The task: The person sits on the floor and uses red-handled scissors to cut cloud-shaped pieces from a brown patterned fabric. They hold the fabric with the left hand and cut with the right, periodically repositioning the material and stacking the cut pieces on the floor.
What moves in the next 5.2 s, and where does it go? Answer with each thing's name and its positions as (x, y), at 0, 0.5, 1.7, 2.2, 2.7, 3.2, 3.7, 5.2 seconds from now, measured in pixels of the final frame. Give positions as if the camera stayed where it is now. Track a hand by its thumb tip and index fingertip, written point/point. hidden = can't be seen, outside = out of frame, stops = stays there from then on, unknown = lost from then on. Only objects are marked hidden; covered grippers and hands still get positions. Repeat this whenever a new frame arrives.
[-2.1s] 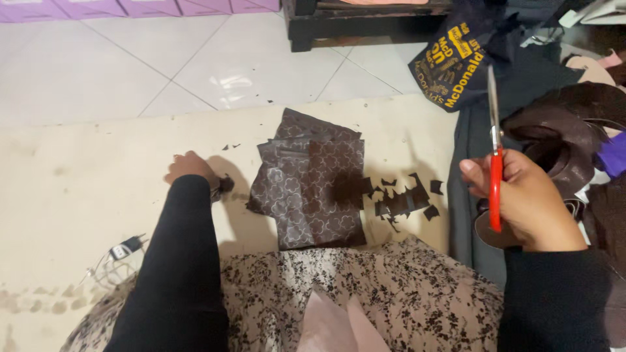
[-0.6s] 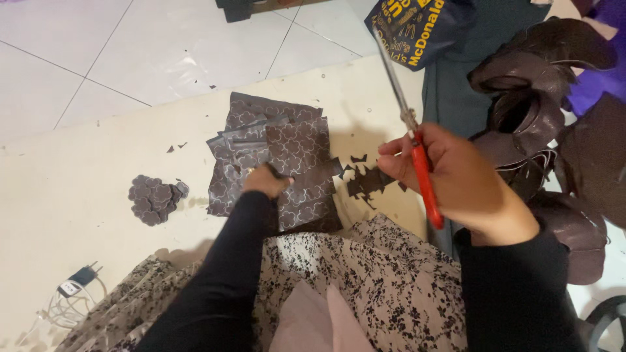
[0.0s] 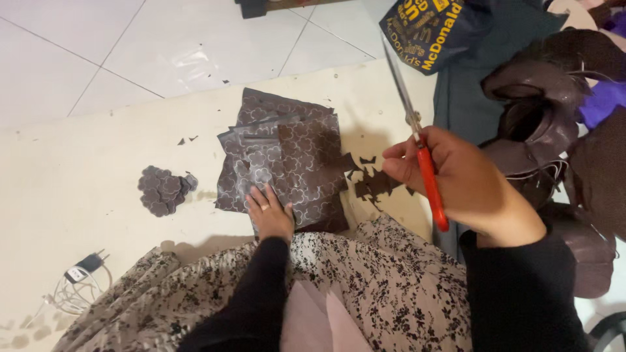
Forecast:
red-handled scissors: (421, 143) (409, 148) (401, 160) (385, 105) (353, 79) (370, 80) (341, 111) (343, 121)
brown patterned fabric strip: (292, 162) (292, 162) (292, 162) (328, 137) (339, 104) (311, 142) (280, 145) (285, 167)
left hand: (291, 193)/(261, 169) (254, 178)/(257, 166) (309, 175)/(310, 164) (299, 123)/(325, 107) (281, 59)/(292, 36) (304, 102)/(309, 99) (295, 88)/(304, 89) (310, 78)/(316, 97)
right hand: (388, 169)/(391, 163) (382, 176)/(383, 165) (375, 185)/(375, 171) (355, 115)/(362, 118) (320, 95)/(338, 93) (338, 96)/(350, 101) (317, 120)/(327, 125) (334, 124)/(328, 139)

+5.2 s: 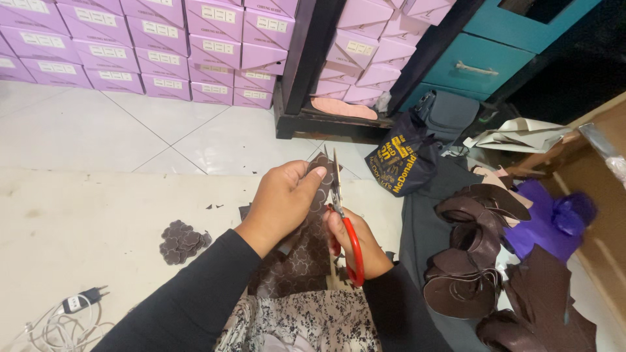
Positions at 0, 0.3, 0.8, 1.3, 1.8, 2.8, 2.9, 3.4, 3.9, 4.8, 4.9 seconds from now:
red-handled scissors: (340, 213) (342, 213) (340, 214) (333, 212) (330, 211) (333, 211) (332, 211) (331, 210) (324, 210) stops
brown patterned fabric strip: (309, 205) (309, 205) (305, 208) (298, 211) (296, 213) (309, 214) (306, 214) (297, 215) (286, 222) (281, 226) (279, 226)
left hand: (322, 171)/(323, 187) (322, 172)/(327, 181) (317, 174)/(322, 184) (314, 174)/(315, 178) (311, 181)/(314, 181) (318, 177)/(320, 178) (317, 177)/(320, 179) (311, 176)/(319, 176) (304, 176)/(310, 179) (300, 181)/(305, 186) (300, 182)/(304, 186)
right hand: (334, 213)/(324, 228) (335, 215)/(328, 231) (331, 216)/(332, 235) (326, 218)/(320, 230) (324, 215)/(320, 231) (321, 220)/(320, 225) (320, 219)/(321, 225) (319, 219)/(324, 228) (312, 221)/(317, 231) (309, 223)/(311, 233) (310, 225)/(313, 236)

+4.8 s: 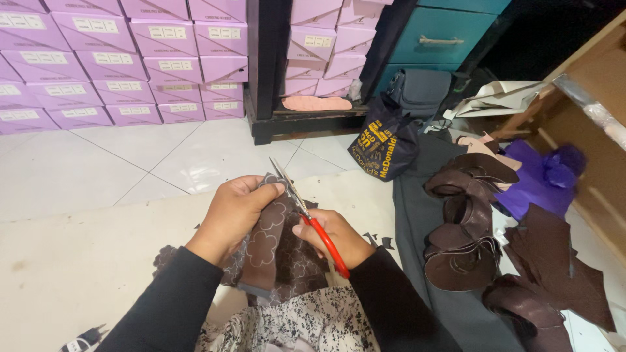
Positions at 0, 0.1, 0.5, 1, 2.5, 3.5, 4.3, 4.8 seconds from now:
red-handled scissors: (306, 215) (308, 215) (314, 216) (313, 217) (303, 204) (309, 201) (309, 203) (313, 205)
brown patterned fabric strip: (267, 235) (266, 234) (262, 236) (254, 241) (236, 168) (246, 172) (242, 169) (245, 167)
left hand: (279, 186)/(285, 190) (279, 187)/(285, 191) (281, 190)/(285, 192) (279, 196)/(283, 199) (269, 170)/(277, 180) (291, 170)/(296, 179) (287, 167)/(290, 176) (286, 165)/(291, 168)
right hand: (295, 227)/(300, 235) (297, 228)/(302, 239) (305, 232)/(310, 238) (303, 234)/(312, 238) (283, 222)/(292, 224) (296, 217)/(300, 222) (296, 214)/(303, 226) (300, 219)/(306, 224)

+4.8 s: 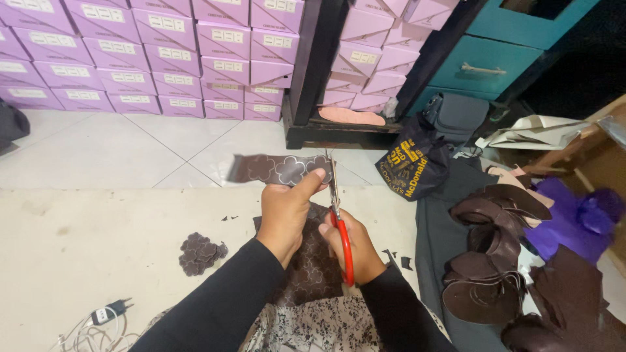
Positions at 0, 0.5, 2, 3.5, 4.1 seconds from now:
brown patterned fabric strip: (281, 170) (280, 178) (279, 172) (275, 164) (274, 157)
left hand: (319, 174)/(323, 177) (322, 179)/(324, 181) (319, 180)/(320, 180) (307, 178)/(310, 178) (314, 180)/(305, 171)

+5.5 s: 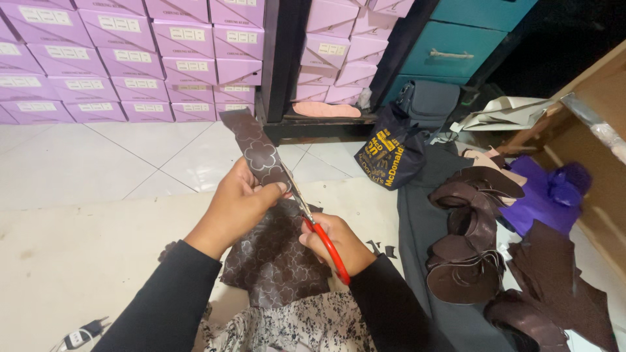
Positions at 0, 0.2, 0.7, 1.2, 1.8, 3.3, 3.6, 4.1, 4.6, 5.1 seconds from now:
red-handled scissors: (310, 220) (308, 221) (310, 220) (312, 218) (318, 218) (314, 215) (315, 216) (317, 214) (364, 193) (371, 191)
brown patterned fabric strip: (260, 156) (263, 158) (265, 157) (266, 157) (271, 167) (263, 170) (257, 160) (267, 154) (323, 188) (332, 181)
left hand: (281, 186)/(279, 170) (284, 193)/(280, 175) (285, 188)/(285, 174) (292, 189)/(292, 182) (295, 186)/(296, 185) (290, 183)/(293, 184) (288, 183)/(288, 179) (284, 184)/(280, 168) (309, 220)/(322, 198) (310, 200)/(312, 202)
right hand: (302, 238)/(307, 240) (302, 243)/(308, 243) (304, 242)/(310, 242) (307, 238)/(308, 237) (311, 236)/(312, 238) (306, 232)/(312, 238) (308, 234)/(312, 238) (311, 228)/(313, 235) (333, 197)/(339, 195) (334, 195)/(345, 195)

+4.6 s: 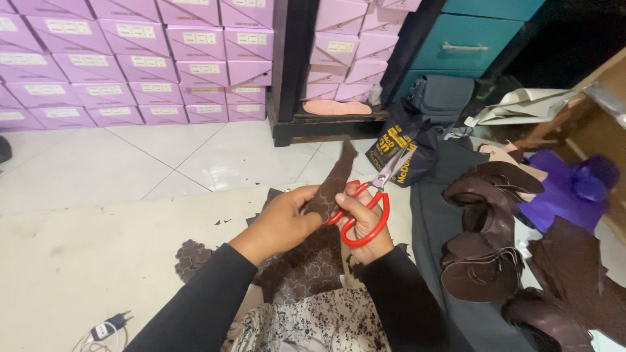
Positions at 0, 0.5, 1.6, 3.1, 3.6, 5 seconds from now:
red-handled scissors: (375, 191) (381, 188) (323, 212) (331, 208) (331, 210) (332, 216)
brown patterned fabric strip: (333, 186) (342, 179) (314, 166) stops
left hand: (320, 218)/(332, 196) (320, 198)/(322, 200) (304, 182)/(302, 173) (312, 177)/(308, 167) (310, 178)/(305, 166) (308, 188)/(304, 178)
right hand: (343, 195)/(349, 193) (344, 192)/(355, 193) (306, 231)/(314, 234) (325, 215)/(325, 228) (324, 217)/(325, 228) (327, 227)/(326, 236)

